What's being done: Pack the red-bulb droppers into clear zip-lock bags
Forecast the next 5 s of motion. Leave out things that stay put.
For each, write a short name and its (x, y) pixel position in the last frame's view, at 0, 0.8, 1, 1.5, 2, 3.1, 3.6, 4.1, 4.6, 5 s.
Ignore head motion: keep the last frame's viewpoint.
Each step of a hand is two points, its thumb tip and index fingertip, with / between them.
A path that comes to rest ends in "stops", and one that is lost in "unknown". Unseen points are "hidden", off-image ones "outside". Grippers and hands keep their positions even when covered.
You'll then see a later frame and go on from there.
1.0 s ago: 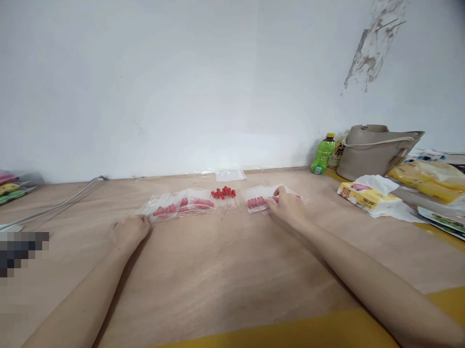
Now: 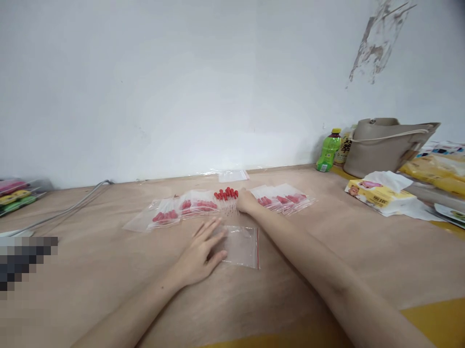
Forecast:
red-bulb dropper: (237, 200) (271, 211) (267, 214) (257, 239) (251, 238) (245, 242) (248, 251) (248, 248) (247, 252) (247, 248)
left hand: (224, 252)/(230, 232) (233, 258)/(236, 237) (233, 257)/(237, 235) (233, 256)/(236, 230) (233, 256)/(235, 230) (232, 259)/(236, 236) (232, 260)/(229, 248) (234, 260)/(226, 252) (231, 263)/(228, 258) (230, 255)/(239, 240)
right hand: (239, 203)/(240, 195) (262, 214)/(273, 197) (264, 211)/(270, 206) (262, 245)/(259, 240) (254, 242)/(255, 238) (256, 241)/(253, 248) (264, 248)/(261, 250) (267, 244)/(262, 251) (259, 250)/(261, 249) (251, 208)/(248, 208)

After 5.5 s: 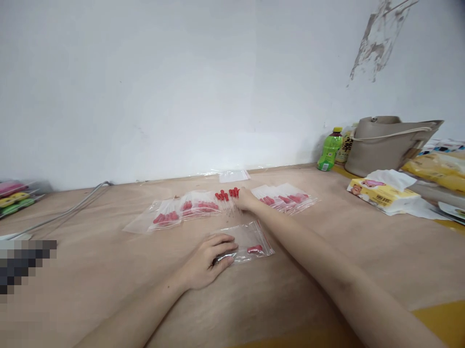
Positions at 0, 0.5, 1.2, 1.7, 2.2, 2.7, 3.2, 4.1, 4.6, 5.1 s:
red-bulb dropper: (238, 199) (277, 206) (262, 236) (249, 241) (250, 244) stops
red-bulb dropper: hidden (250, 201) (250, 201) (250, 201) (248, 200) (276, 202) (277, 216) (253, 240) (247, 242) (247, 242)
left hand: (232, 258)/(241, 248) (233, 257)/(241, 241) (234, 258)/(239, 234) (234, 258)/(241, 238) (235, 258)/(243, 241) (235, 258)/(242, 240) (235, 258)/(242, 240) (235, 258)/(240, 234) (235, 259)/(242, 237) (235, 259)/(241, 238)
right hand: (232, 201)/(234, 196) (269, 212)/(278, 189) (270, 236)/(263, 233) (265, 231)/(264, 235) (247, 198)/(246, 196) (275, 197)/(277, 187) (276, 213)/(280, 208) (265, 235)/(258, 234) (264, 218)/(261, 221) (242, 203)/(242, 191)

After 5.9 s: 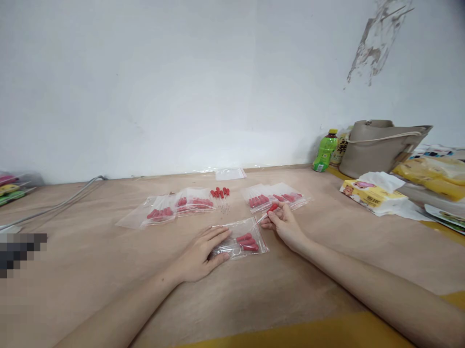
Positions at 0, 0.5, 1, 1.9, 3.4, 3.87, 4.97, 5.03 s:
red-bulb dropper: (268, 213) (246, 232) (243, 232) (239, 235) stops
red-bulb dropper: hidden hidden hidden (233, 197) (254, 225) (243, 229) (238, 232) (239, 232)
right hand: (266, 211)/(273, 204) (257, 229)/(251, 225) (256, 227)/(251, 229) (229, 199)/(229, 190) (260, 227)/(252, 224) (251, 227)/(252, 228) (253, 231)/(252, 226) (250, 231)/(252, 231)

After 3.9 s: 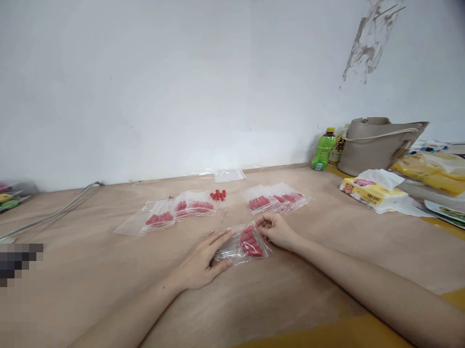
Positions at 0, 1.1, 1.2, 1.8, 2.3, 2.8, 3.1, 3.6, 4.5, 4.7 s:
clear zip-lock bag: (243, 243) (243, 246) (243, 245) (251, 198) (247, 198) stops
clear zip-lock bag: (132, 223) (132, 223) (132, 223) (137, 218) (130, 208) (234, 245) (231, 250) (234, 247) stops
red-bulb dropper: hidden hidden hidden hidden hidden (224, 199) (247, 200) (267, 216) (245, 243) (240, 248)
left hand: (229, 260)/(235, 232) (229, 261)/(235, 234) (229, 261)/(235, 234) (140, 220)/(140, 221) (133, 210)/(131, 211) (206, 239)/(214, 236) (211, 248)/(221, 233) (228, 266)/(235, 242) (225, 261)/(232, 238) (221, 265)/(229, 243)
right hand: (253, 229)/(254, 230) (255, 234)/(254, 228) (252, 234)/(253, 233) (251, 197)/(257, 199) (234, 202)/(233, 202) (219, 202)/(219, 198) (244, 209)/(248, 186) (261, 218)/(269, 204) (255, 246)/(251, 244) (252, 247)/(247, 246)

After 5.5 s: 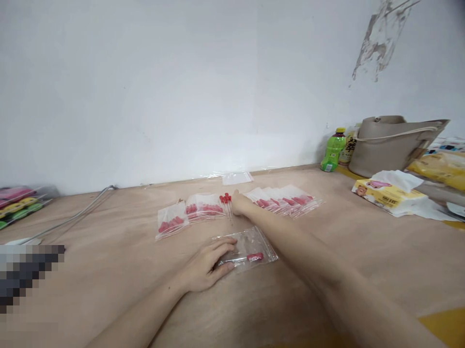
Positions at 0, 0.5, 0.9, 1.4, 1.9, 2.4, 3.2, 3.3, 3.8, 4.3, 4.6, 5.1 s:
red-bulb dropper: (231, 205) (279, 212) (265, 235) (249, 249) (249, 255) stops
red-bulb dropper: hidden (232, 203) (232, 203) (232, 203) (232, 203) (240, 197) (287, 215) (281, 220) (265, 238) (250, 248) stops
left hand: (233, 265)/(240, 254) (233, 265)/(241, 242) (233, 265)/(240, 241) (234, 265)/(242, 243) (233, 261)/(232, 263) (234, 268)/(239, 249) (234, 267)/(240, 242) (234, 267)/(240, 242) (234, 268)/(241, 242) (235, 267)/(238, 251) (235, 268)/(230, 262) (235, 267)/(232, 261)
right hand: (234, 211)/(234, 195) (274, 213)/(278, 197) (274, 231)/(274, 229) (264, 243)/(264, 247) (236, 204)/(236, 201) (239, 198)/(241, 189) (283, 213)/(290, 204) (280, 217)/(283, 210) (274, 237)/(270, 235) (267, 236)/(267, 243) (243, 205)/(243, 204) (243, 205)/(239, 186)

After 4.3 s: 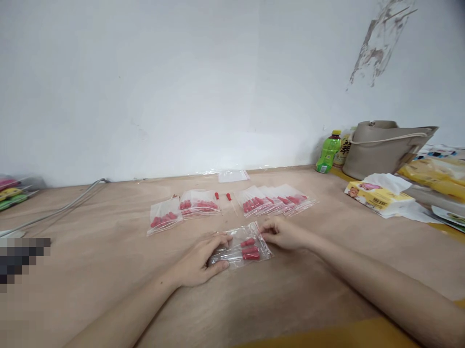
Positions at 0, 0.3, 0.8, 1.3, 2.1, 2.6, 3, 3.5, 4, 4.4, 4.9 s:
red-bulb dropper: (230, 201) (230, 201) (233, 197) (277, 211) (248, 237) (240, 239) (236, 238) (241, 240) (243, 240) (242, 243) (236, 244)
red-bulb dropper: (218, 201) (218, 201) (218, 201) (218, 201) (218, 201) (218, 201) (240, 201) (276, 202) (258, 224) (253, 228) (241, 235)
left hand: (227, 264)/(231, 247) (227, 264)/(222, 258) (227, 264)/(225, 257) (226, 265)/(232, 238) stops
right hand: (260, 233)/(260, 240) (238, 203)/(238, 202) (237, 202)/(235, 184) (270, 213)/(279, 198) (254, 234)/(255, 238) (246, 207)/(243, 207) unknown

